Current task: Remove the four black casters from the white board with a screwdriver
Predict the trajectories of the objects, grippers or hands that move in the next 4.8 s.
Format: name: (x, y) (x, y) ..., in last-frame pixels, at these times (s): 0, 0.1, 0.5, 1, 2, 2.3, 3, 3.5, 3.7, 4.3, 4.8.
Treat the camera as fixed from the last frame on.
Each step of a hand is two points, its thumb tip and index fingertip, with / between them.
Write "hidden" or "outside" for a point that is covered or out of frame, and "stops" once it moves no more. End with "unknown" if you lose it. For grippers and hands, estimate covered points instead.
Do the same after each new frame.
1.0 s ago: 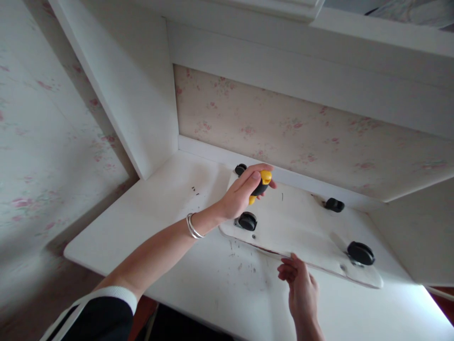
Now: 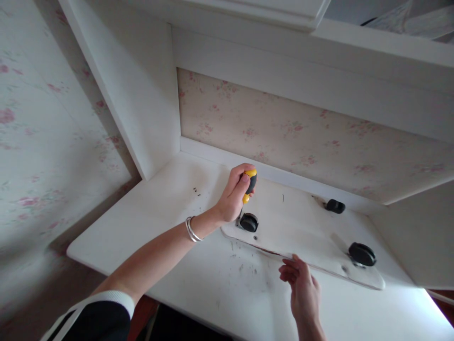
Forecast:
yellow and black screwdriver: (249, 189) (250, 187) (249, 191) (258, 194) (257, 185) (257, 182) (274, 187) (263, 185) (271, 195) (257, 186) (252, 187)
left hand: (247, 179)/(252, 169) (252, 187)/(254, 175) (265, 198)/(263, 182) (269, 202)/(276, 175) unknown

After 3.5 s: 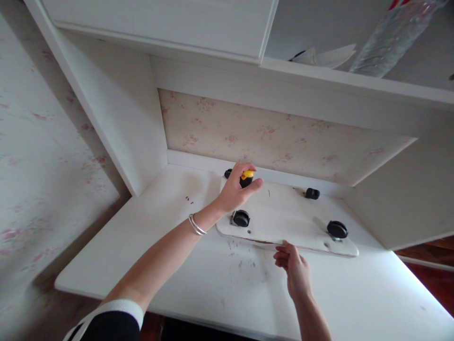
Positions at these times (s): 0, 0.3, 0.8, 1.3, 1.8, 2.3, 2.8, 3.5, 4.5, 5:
yellow and black screwdriver: (245, 181) (252, 188) (241, 182) (237, 184) (238, 185) (242, 184) (242, 177) (231, 183) (229, 273) (227, 267)
small dark screw: hidden hidden hidden hidden hidden hidden hidden hidden (213, 215) (208, 208)
left hand: (259, 181)/(257, 172) (256, 179)/(264, 176) (256, 183)/(252, 174) (254, 189)/(252, 175) (252, 190)/(250, 170) (248, 184)/(255, 169) (248, 184)/(257, 170) (250, 186)/(238, 174) (237, 295)/(244, 313) (206, 266)/(213, 267)
right hand: (284, 241)/(277, 249) (284, 241)/(277, 249) (284, 241)/(277, 248) (283, 241)/(277, 248) (283, 241)/(277, 249) (283, 241)/(277, 249) (283, 241)/(277, 249) (283, 241)/(278, 249) (234, 260)/(218, 264) (226, 254)/(220, 269)

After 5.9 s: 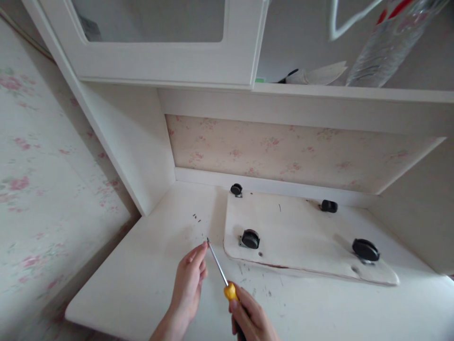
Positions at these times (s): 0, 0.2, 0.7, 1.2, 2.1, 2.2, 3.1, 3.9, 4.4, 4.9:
yellow and black screwdriver: (231, 295) (233, 296) (243, 312) (299, 309) outside (448, 271) (261, 170) (250, 169) (246, 169) (245, 170)
small dark screw: (208, 240) (209, 241) (203, 236) (198, 233) stops
right hand: (232, 297)/(223, 296) (233, 300)/(224, 300) (247, 322)/(231, 301) unknown

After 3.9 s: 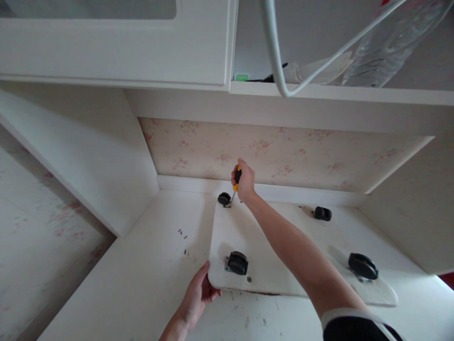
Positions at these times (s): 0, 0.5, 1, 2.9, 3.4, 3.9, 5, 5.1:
right hand: (239, 159)/(236, 172) (231, 162)/(230, 170) (221, 159)/(222, 165) (230, 183)/(229, 175) (224, 179)/(227, 171) unknown

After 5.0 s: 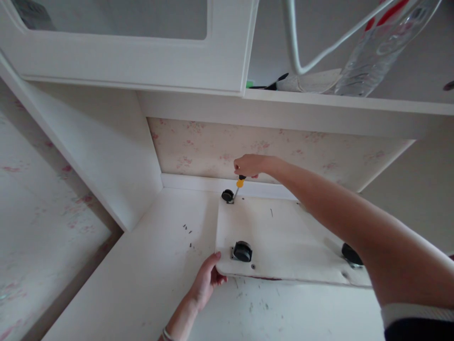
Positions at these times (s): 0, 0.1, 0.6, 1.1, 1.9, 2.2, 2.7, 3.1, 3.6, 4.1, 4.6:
yellow and black screwdriver: (240, 181) (239, 180) (251, 173) (283, 210) (309, 232) (301, 221) (250, 185) (235, 181) (235, 177) (229, 180) (231, 180)
small dark screw: hidden hidden (232, 201) hidden hidden (228, 206) (198, 227) stops
left hand: (219, 253)/(225, 262) (219, 253)/(225, 261) (217, 251)/(221, 263) (230, 215)/(233, 218) (239, 198)/(240, 203) (227, 208)/(227, 209) (198, 229)/(201, 230) (209, 237)/(211, 233) (213, 250)/(221, 255) (217, 254)/(223, 256) (216, 254)/(222, 257)
right hand: (237, 175)/(236, 172) (242, 177)/(235, 174) (256, 174)/(252, 171) (291, 211)/(286, 206) (320, 236)/(313, 230) (310, 222)/(308, 213) (253, 178)/(253, 174) (231, 177)/(233, 173) (234, 158)/(237, 163) (230, 157)/(229, 170) (230, 160)/(230, 170)

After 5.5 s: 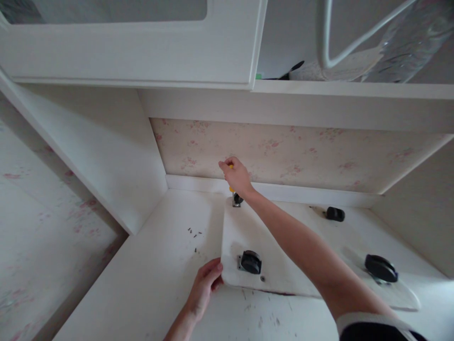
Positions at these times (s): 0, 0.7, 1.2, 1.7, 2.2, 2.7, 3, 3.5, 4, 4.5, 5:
right hand: (222, 162)/(224, 166) (231, 179)/(230, 173) (233, 180)/(231, 173) (233, 180)/(234, 175) (230, 176)/(240, 173) unknown

